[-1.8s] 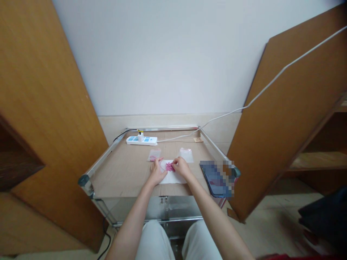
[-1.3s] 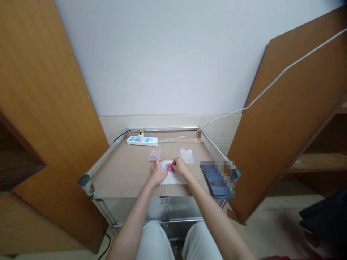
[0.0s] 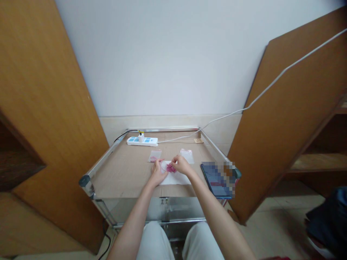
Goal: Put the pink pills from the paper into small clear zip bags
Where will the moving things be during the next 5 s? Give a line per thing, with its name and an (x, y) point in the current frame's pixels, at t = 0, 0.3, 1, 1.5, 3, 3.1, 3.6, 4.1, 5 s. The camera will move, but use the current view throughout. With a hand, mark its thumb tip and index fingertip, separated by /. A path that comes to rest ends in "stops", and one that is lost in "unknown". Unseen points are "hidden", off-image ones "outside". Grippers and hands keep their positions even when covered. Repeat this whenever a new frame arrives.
right hand: (173, 164)/(172, 165) (177, 170)/(177, 170) (170, 164)/(169, 164) (177, 168)/(177, 169) (174, 164)/(169, 161) (178, 163)/(174, 160) (178, 169)/(178, 170) (175, 164)/(173, 165) (178, 167)/(177, 169)

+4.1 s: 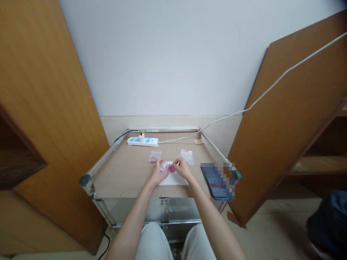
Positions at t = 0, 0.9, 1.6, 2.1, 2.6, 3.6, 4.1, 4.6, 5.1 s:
left hand: (168, 172)/(164, 161) (168, 172)/(163, 161) (168, 172)/(164, 161) (168, 172)/(164, 161) (168, 172)/(164, 161) (168, 171)/(163, 161) (168, 171)/(163, 161) (166, 168)/(161, 160) (162, 163)/(160, 159)
right hand: (175, 165)/(173, 166) (178, 168)/(177, 170) (172, 165)/(169, 163) (177, 167)/(176, 169) (166, 165)/(165, 169) (177, 168)/(176, 170) (168, 164)/(167, 165) (166, 167)/(168, 169) (172, 162)/(171, 166)

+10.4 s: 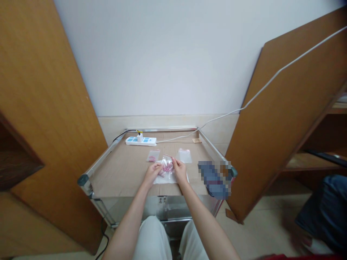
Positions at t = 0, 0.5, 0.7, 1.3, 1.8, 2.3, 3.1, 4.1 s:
small clear zip bag: (166, 167) (154, 152) stops
small clear zip bag: hidden hidden hidden hidden (184, 155) (185, 154) (184, 153) (173, 143)
left hand: (163, 166)/(164, 167) (151, 151)/(152, 153) (152, 153)/(152, 154) (154, 156)/(152, 151) (151, 161)/(151, 157) (152, 161)/(152, 158) (151, 161)/(152, 158) (158, 156)/(165, 161)
right hand: (174, 159)/(170, 159) (171, 160)/(170, 160) (172, 160)/(170, 159) (174, 159)/(172, 158) (176, 158)/(178, 154) (178, 156)/(177, 156) (177, 157)/(176, 157) (181, 144)/(180, 144)

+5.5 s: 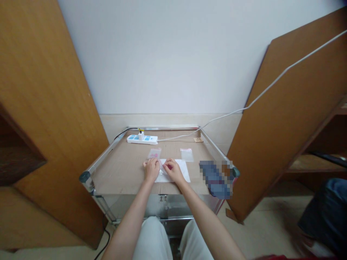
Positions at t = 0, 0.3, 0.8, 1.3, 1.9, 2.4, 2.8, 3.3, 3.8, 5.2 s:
left hand: (157, 162)/(159, 164) (159, 165)/(161, 164) (162, 167)/(162, 169) (161, 166)/(161, 169) (162, 168)/(163, 156) (164, 170)/(166, 158) stops
right hand: (165, 165)/(163, 168) (165, 166)/(164, 167) (164, 167)/(163, 167) (168, 165)/(167, 165) (163, 167)/(164, 159) (165, 167)/(164, 161) (172, 160)/(171, 158) (171, 163)/(170, 163) (172, 163)/(171, 164) (169, 162)/(168, 162)

